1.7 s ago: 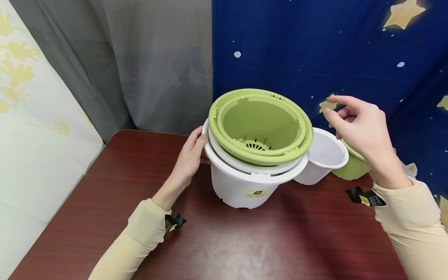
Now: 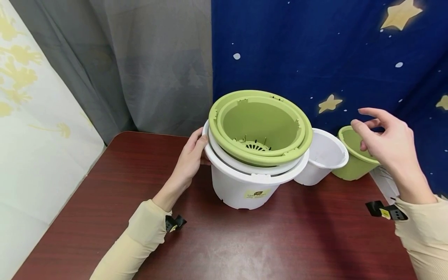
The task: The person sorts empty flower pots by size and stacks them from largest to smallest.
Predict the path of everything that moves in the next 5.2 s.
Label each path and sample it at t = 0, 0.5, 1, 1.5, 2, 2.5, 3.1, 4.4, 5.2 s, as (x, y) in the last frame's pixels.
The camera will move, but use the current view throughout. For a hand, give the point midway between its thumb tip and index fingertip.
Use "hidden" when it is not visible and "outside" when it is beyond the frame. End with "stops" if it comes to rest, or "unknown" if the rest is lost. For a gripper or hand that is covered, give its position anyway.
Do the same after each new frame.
right hand: (354, 115) (361, 121) (359, 128) (357, 134) (356, 141) (354, 148) (348, 154) (332, 157) (342, 158)

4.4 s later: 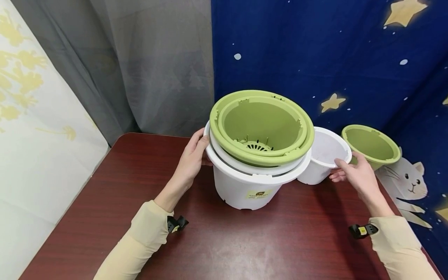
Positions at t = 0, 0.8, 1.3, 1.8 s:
small white flower pot: (323, 156) (324, 157) (330, 153) (336, 149)
right hand: (335, 156) (346, 157) (353, 154) (361, 150)

